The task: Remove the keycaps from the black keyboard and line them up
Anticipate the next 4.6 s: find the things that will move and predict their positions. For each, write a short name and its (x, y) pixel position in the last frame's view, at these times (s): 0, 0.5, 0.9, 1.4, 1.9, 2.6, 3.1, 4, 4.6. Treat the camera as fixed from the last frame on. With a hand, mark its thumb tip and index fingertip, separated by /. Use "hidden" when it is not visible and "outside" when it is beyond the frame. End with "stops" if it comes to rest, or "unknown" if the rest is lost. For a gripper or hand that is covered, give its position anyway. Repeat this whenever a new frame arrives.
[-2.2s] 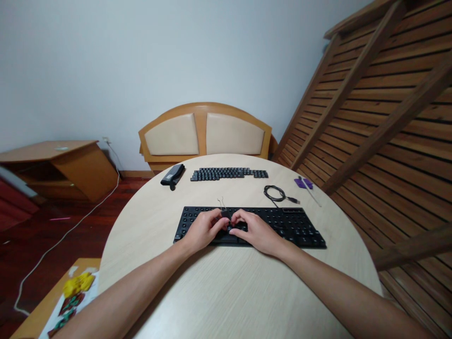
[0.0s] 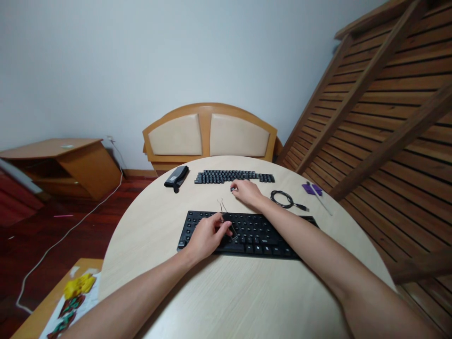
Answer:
black keycap: (232, 189) (227, 182) (226, 181) (226, 181) (225, 182) (226, 181) (226, 181) (229, 184) (229, 184)
right hand: (235, 191)/(232, 189) (232, 183)/(227, 182) (230, 182)/(226, 180) (228, 181)/(225, 179) (227, 182)/(223, 180) (228, 182)/(224, 179) (230, 182)/(225, 179) (247, 263)/(235, 221) (241, 257)/(232, 226)

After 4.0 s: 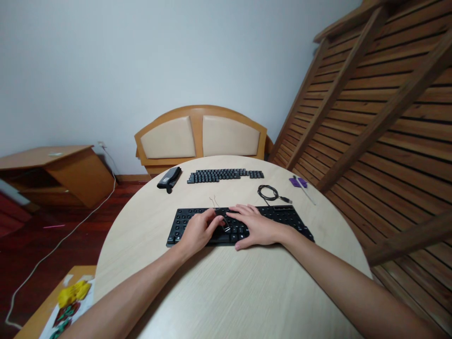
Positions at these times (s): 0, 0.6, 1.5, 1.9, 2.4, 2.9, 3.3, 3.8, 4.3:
black keycap: hidden hidden hidden (222, 229) (223, 227) (225, 222) stops
left hand: (222, 216)/(222, 224) (219, 214)/(218, 222) (225, 226)/(220, 231) (224, 218)/(221, 226) (222, 216)/(218, 222) (220, 214)/(217, 220) (220, 214)/(216, 220) (221, 216)/(218, 222) (222, 218)/(216, 224)
right hand: (237, 252)/(226, 215) (231, 247)/(223, 219) (227, 235)/(226, 229) (226, 232)/(225, 229) (224, 233)/(225, 228) (226, 226)/(224, 220) (227, 224)/(226, 218) (226, 230)/(226, 222) (226, 229)/(227, 222)

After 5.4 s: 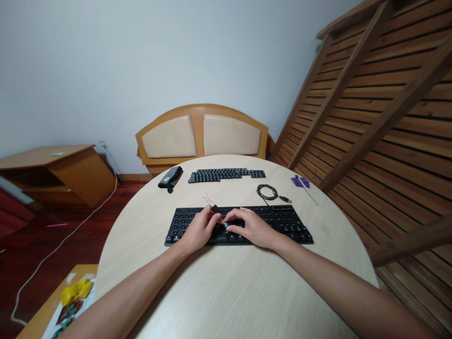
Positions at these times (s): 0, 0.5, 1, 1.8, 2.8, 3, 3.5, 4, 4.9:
wire keycap puller: (215, 209) (216, 210) (215, 209) (214, 211) (216, 212) (216, 213) (215, 211) (219, 213) (224, 217)
black keycap: (225, 224) (223, 224) (221, 223) (230, 190) (223, 179) stops
left hand: (220, 214)/(219, 219) (220, 216)/(219, 221) (220, 213)/(217, 218) (221, 215)/(217, 221) (221, 217)/(216, 223) (221, 217)/(216, 224) (221, 217)/(217, 224) (224, 218)/(224, 224) (225, 222)/(221, 230)
right hand: (227, 229)/(225, 224) (226, 230)/(224, 225) (226, 229)/(223, 225) (232, 191)/(230, 189) (224, 181)/(222, 178) (224, 180)/(222, 177) (228, 208)/(225, 198) (233, 249)/(227, 214) (229, 237)/(229, 233)

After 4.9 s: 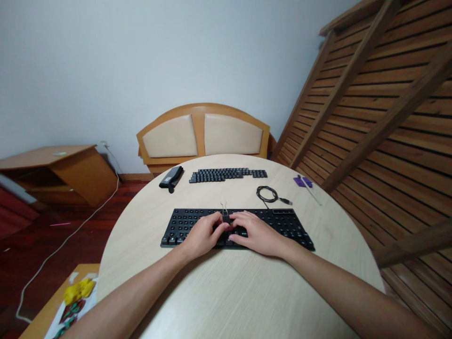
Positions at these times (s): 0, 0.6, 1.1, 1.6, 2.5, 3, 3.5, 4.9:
wire keycap puller: (225, 218) (220, 212) stops
black keycap: hidden (227, 228) (230, 225) (229, 224) (225, 228) (229, 223) (237, 196) (227, 178)
left hand: (227, 223)/(223, 231) (225, 218)/(222, 224) (225, 219)/(225, 221) (224, 217)/(223, 219) (224, 220)/(219, 224) stops
right hand: (230, 238)/(230, 233) (230, 234)/(229, 230) (231, 231)/(229, 222) (231, 227)/(229, 222) (228, 232)/(223, 229) (232, 220)/(227, 220) (239, 198)/(235, 194) (231, 178)/(228, 176)

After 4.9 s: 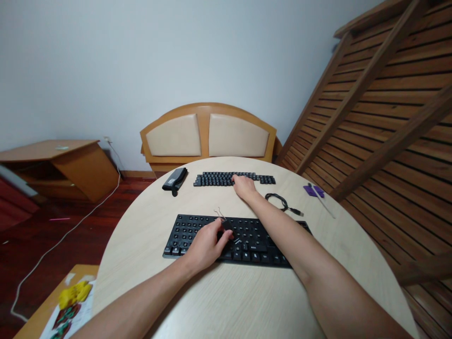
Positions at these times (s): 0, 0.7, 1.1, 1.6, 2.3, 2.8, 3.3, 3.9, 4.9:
wire keycap puller: (225, 224) (225, 223) (226, 223) (228, 226) (231, 228) (235, 234) (233, 228) (230, 226) (229, 226)
left hand: (230, 231)/(229, 235) (232, 230)/(228, 234) (231, 230)/(231, 237) (233, 231)/(233, 238) (234, 234)/(234, 242) (237, 239)/(239, 242) (236, 237)/(232, 244) (235, 233)/(232, 244) (234, 233)/(233, 239)
right hand: (237, 183)/(234, 181) (250, 262)/(239, 224) (239, 270)/(232, 225) (237, 270)/(231, 225) (237, 270)/(231, 226) (236, 271)/(230, 225) (236, 263)/(233, 233) (237, 251)/(237, 245) (237, 250)/(236, 242)

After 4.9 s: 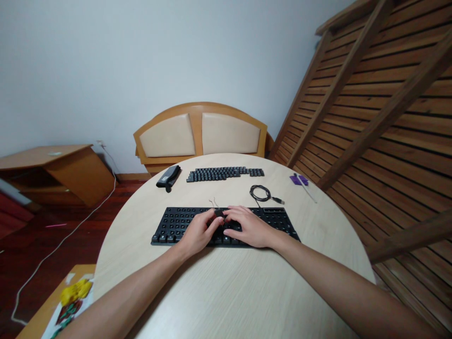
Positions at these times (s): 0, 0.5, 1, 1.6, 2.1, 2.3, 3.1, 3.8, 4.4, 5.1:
black keycap: (225, 225) (227, 221) (227, 223) (226, 224) (225, 224) (224, 224) (231, 203) (230, 179) stops
right hand: (225, 234)/(225, 227) (227, 227)/(223, 219) (227, 228)/(224, 223) (227, 230)/(225, 223) (228, 230)/(225, 221) (227, 228)/(223, 222) (233, 205)/(230, 202) (232, 180)/(231, 178) (229, 179)/(229, 177) (232, 188)/(230, 179)

